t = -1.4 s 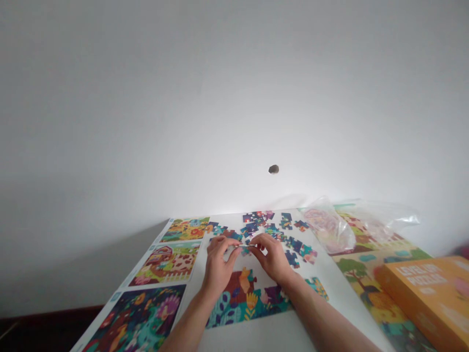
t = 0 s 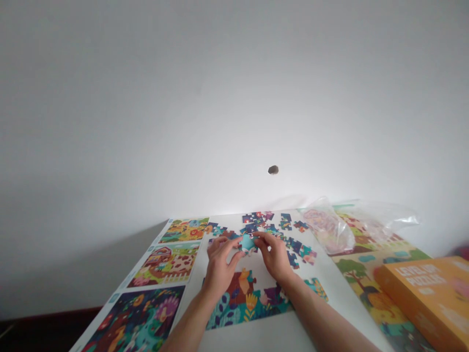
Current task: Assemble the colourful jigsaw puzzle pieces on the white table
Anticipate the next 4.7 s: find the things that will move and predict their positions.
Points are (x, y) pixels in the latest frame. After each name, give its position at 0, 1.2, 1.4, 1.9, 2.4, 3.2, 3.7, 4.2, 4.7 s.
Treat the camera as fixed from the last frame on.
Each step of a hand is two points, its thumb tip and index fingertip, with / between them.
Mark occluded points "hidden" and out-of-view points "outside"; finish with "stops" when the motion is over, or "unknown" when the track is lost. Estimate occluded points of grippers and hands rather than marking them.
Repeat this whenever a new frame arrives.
light turquoise puzzle piece: (247, 242) (246, 240) (245, 240) (246, 241) (245, 240) (245, 240) (259, 233) (259, 237) (245, 241)
left hand: (243, 251)/(242, 239) (241, 249)/(235, 242) (239, 248)/(238, 245) (236, 246)/(237, 243) (236, 246)/(238, 240) (233, 245)/(237, 243) (245, 259)/(252, 254) (240, 255)/(244, 249) (239, 252)/(238, 238)
right hand: (258, 240)/(253, 236) (255, 243)/(255, 241) (254, 243)/(253, 242) (250, 250)/(252, 243) (249, 250)/(252, 243) (249, 250)/(252, 244) (261, 240)/(263, 237) (260, 243)/(262, 240) (251, 252)/(249, 245)

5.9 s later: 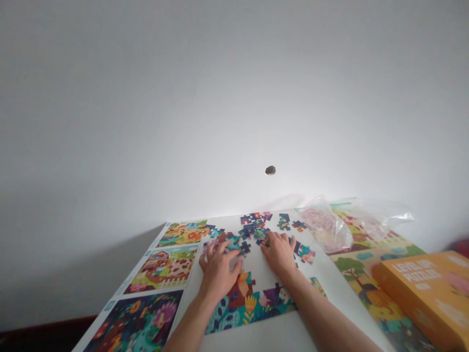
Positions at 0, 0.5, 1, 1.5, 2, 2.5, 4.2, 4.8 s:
navy puzzle piece with orange stripes: (262, 239) (259, 243) (247, 245) (247, 246) (247, 248) (247, 246) (260, 237) (256, 243)
left hand: (237, 260)/(241, 253) (239, 262)/(242, 246) (239, 256)/(239, 234) (239, 256)/(241, 236) (240, 256)/(240, 237) (240, 255)/(241, 237) (238, 260)/(244, 253) (240, 261)/(247, 258)
right hand: (266, 245)/(265, 237) (260, 250)/(257, 234) (254, 248)/(250, 238) (259, 249)/(248, 241) (259, 251)/(246, 242) (258, 248)/(248, 240) (268, 241)/(262, 233) (261, 246)/(258, 235)

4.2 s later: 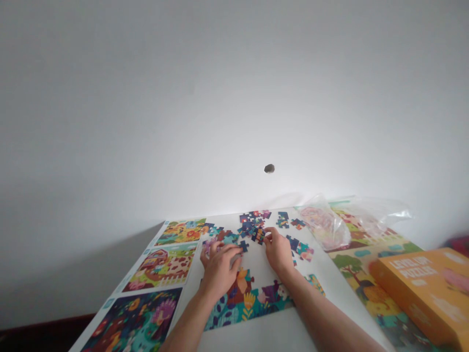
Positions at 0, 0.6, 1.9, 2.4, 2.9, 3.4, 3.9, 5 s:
teal and pink puzzle piece: (305, 252) (305, 252) hidden hidden (267, 234) (245, 242) (246, 241) (241, 245)
left hand: (236, 258)/(242, 251) (239, 259)/(245, 256) (239, 261)/(245, 254) (239, 262)/(245, 255) (243, 260)/(241, 237) (239, 252)/(238, 232) (237, 248)/(240, 238) (232, 245)/(235, 244)
right hand: (267, 239)/(261, 231) (259, 244)/(257, 233) (265, 243)/(272, 228) (275, 236)/(267, 224) (270, 228)/(273, 229) (252, 242)/(255, 232) (249, 242)/(251, 232) (242, 252)/(244, 239)

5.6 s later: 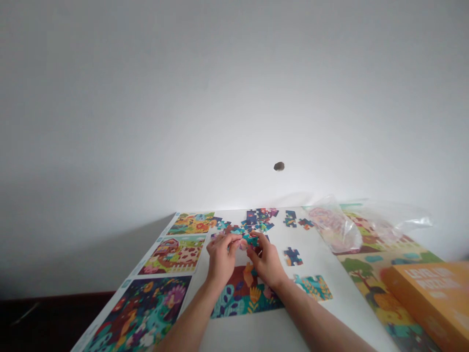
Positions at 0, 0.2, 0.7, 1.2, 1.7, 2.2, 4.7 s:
teal and pink puzzle piece: (248, 242) (248, 242) (249, 239) (248, 238) (249, 239) (271, 237) (270, 236)
left hand: (238, 240)/(241, 240) (237, 240)/(240, 239) (238, 242)/(240, 238) (238, 241)/(240, 238) (239, 242)/(241, 239) (241, 254)/(248, 250) unknown
right hand: (249, 248)/(250, 235) (250, 248)/(250, 236) (255, 244)/(254, 234) (255, 242)/(253, 234) (258, 240)/(254, 235) (278, 235)/(276, 235) (229, 252)/(222, 248)

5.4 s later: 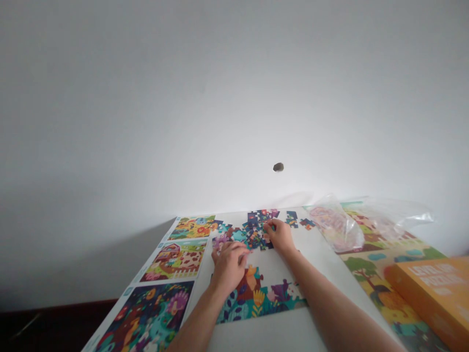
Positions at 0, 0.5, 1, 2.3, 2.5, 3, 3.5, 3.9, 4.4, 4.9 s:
teal and pink puzzle piece: (268, 233) (252, 239) (250, 243) (239, 240) (239, 240) (240, 240) (242, 241) stops
dark teal patterned puzzle piece: hidden hidden hidden (268, 227) (268, 227) (266, 229) (256, 229) (258, 226) (266, 229) (265, 225)
left hand: (242, 256)/(250, 254) (247, 251)/(246, 238) (242, 250)/(244, 236) (236, 250)/(236, 234) (236, 250)/(236, 235) (237, 250)/(237, 235) (237, 250)/(238, 234) (236, 251)/(238, 235) (243, 254)/(244, 240) (242, 251)/(242, 237)
right hand: (266, 225)/(266, 229) (256, 236)/(254, 229) (254, 243)/(252, 237) (267, 231)/(269, 220) (267, 231)/(269, 222) (264, 234)/(267, 228) (255, 235)/(257, 220) (262, 231)/(260, 219) (265, 234)/(268, 221) (262, 229)/(264, 219)

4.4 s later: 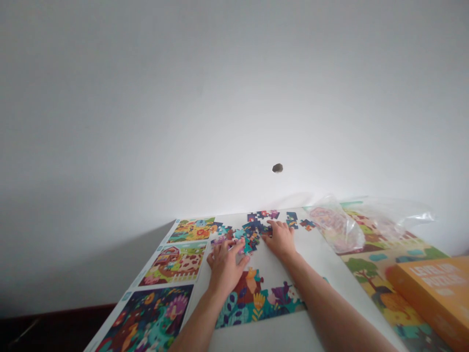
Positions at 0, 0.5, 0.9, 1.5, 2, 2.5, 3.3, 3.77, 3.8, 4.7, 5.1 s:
dark teal patterned puzzle piece: (266, 231) (265, 226) (255, 227) hidden hidden hidden hidden hidden hidden hidden hidden
blue and purple puzzle piece: hidden hidden hidden hidden (266, 225) (254, 230) (251, 238) (250, 237) stops
left hand: (244, 256)/(244, 242) (242, 253)/(242, 239) (240, 247)/(241, 235) (238, 245)/(239, 242) (238, 247)/(238, 245) (244, 246)/(242, 243) (243, 246)/(244, 243) (243, 245)/(244, 244) (243, 245)/(244, 245) (239, 242)/(242, 254) (242, 242)/(245, 253)
right hand: (265, 236)/(268, 222) (263, 231)/(264, 221) (262, 227)/(260, 222) (266, 232)/(267, 221) (265, 231)/(262, 219) (255, 235)/(257, 232) (253, 246)/(256, 249) (251, 244)/(259, 245) (252, 243)/(259, 245) (276, 228)/(279, 233) (255, 237)/(257, 244)

